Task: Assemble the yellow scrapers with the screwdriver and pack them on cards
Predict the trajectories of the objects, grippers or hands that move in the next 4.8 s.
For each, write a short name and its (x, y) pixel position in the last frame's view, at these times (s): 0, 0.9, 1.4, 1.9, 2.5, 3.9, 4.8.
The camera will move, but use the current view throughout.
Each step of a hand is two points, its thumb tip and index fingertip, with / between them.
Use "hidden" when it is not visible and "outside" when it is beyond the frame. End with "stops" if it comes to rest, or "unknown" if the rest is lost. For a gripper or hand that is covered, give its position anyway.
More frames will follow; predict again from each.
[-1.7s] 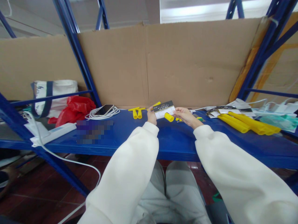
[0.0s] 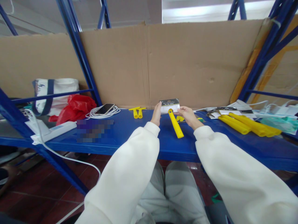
black and white packaging card: (169, 106) (173, 110) (176, 109) (175, 110) (176, 110) (169, 110) (169, 108)
assembled yellow scraper: (175, 123) (182, 126) (181, 125) (173, 126) (167, 124) (168, 123) (172, 125)
left hand: (163, 102)/(163, 103) (168, 112)/(167, 109) (167, 112)/(165, 112) (174, 114)/(171, 112) (175, 120)/(172, 107) (174, 119)/(169, 106) (177, 120)/(174, 108)
right hand: (175, 109)/(176, 109) (176, 110)/(177, 109) (179, 109)/(181, 108) (176, 111)/(178, 109) (177, 110)/(179, 108) (178, 111)/(177, 108) (169, 116)/(170, 112)

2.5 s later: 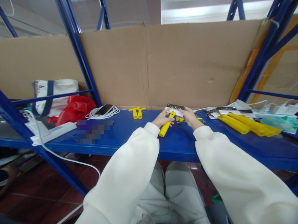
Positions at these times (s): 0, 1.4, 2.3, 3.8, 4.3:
black and white packaging card: (176, 110) (169, 110) (169, 108) (180, 103) (200, 97)
assembled yellow scraper: (167, 124) (168, 124) (172, 125) (181, 121) (194, 114)
left hand: (175, 120)/(172, 107) (174, 119)/(169, 107) (176, 121)/(174, 108) (172, 120)/(172, 109) (169, 121)/(172, 112)
right hand: (177, 110)/(179, 108) (178, 112)/(176, 108) (168, 116)/(170, 112) (175, 115)/(173, 108) (190, 111)/(193, 101)

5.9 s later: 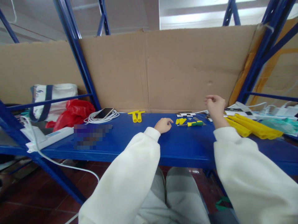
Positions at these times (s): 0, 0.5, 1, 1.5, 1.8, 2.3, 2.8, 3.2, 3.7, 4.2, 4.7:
yellow T-shaped scraper handle: (139, 116) (140, 116) (144, 116) (146, 116) (148, 116) (156, 119) (156, 118) (166, 120) (166, 120) (166, 120) (164, 119)
green and yellow screwdriver: (194, 124) (194, 124) (194, 124) (194, 124) (194, 124) (194, 124) (194, 124) (194, 124) (192, 125) (197, 126) (213, 126)
left hand: (168, 125)/(174, 123) (152, 121)/(145, 113) (154, 121)/(152, 119) (158, 121)/(158, 117) (159, 123)/(160, 118) (157, 119)/(157, 118) (160, 121)/(161, 120) stops

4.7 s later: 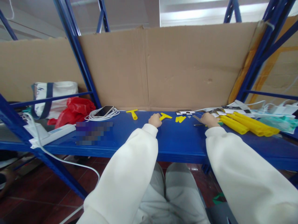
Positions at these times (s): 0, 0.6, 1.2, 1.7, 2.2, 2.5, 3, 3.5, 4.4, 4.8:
yellow T-shaped scraper handle: (163, 117) (163, 117) (164, 117) (164, 117) (171, 118) (171, 117) (172, 117) (172, 116) (162, 121) (161, 120)
metal scraper blade: (197, 118) (197, 118) (197, 118) (197, 116) (181, 114) (182, 114) (183, 113) (183, 113) (178, 118) (176, 116)
left hand: (159, 121)/(161, 117) (159, 121)/(161, 118) (160, 121)/(162, 118) (159, 122)/(161, 118) (166, 123)/(170, 117) (166, 122)/(171, 117) (166, 121)/(171, 116) (166, 121)/(172, 116) (167, 122)/(177, 117) (166, 121)/(175, 114)
right hand: (194, 116)/(201, 118) (194, 116)/(203, 118) (193, 116)/(201, 118) (196, 116)/(199, 117) (188, 115)/(186, 118) (186, 116)/(187, 120) (186, 115)/(186, 118) (181, 116)/(186, 118) (176, 121)/(180, 122) (175, 114)/(176, 115)

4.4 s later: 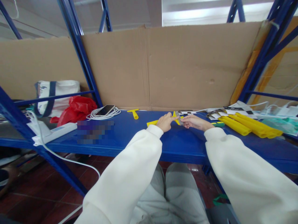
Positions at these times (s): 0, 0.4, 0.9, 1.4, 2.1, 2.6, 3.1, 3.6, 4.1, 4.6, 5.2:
small yellow clamp plate: (183, 119) (183, 119) (182, 120) (183, 120) (185, 119) (186, 121) (184, 121) (185, 119) (184, 116) (185, 112) (186, 112)
right hand: (177, 121)/(181, 122) (176, 114)/(177, 115) (181, 122)/(179, 121) unknown

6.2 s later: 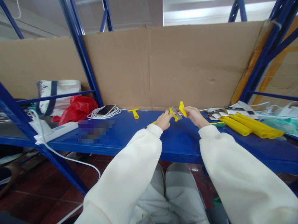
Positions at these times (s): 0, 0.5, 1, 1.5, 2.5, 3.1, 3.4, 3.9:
small yellow clamp plate: (183, 109) (181, 110) (183, 108) (182, 111) (176, 114) stops
right hand: (182, 107)/(181, 110) (180, 109)/(182, 111) (182, 107)/(184, 109) (180, 109)/(182, 111) (177, 113)/(178, 115) (177, 114)/(178, 115) (177, 113)/(179, 115) (174, 113)/(180, 111)

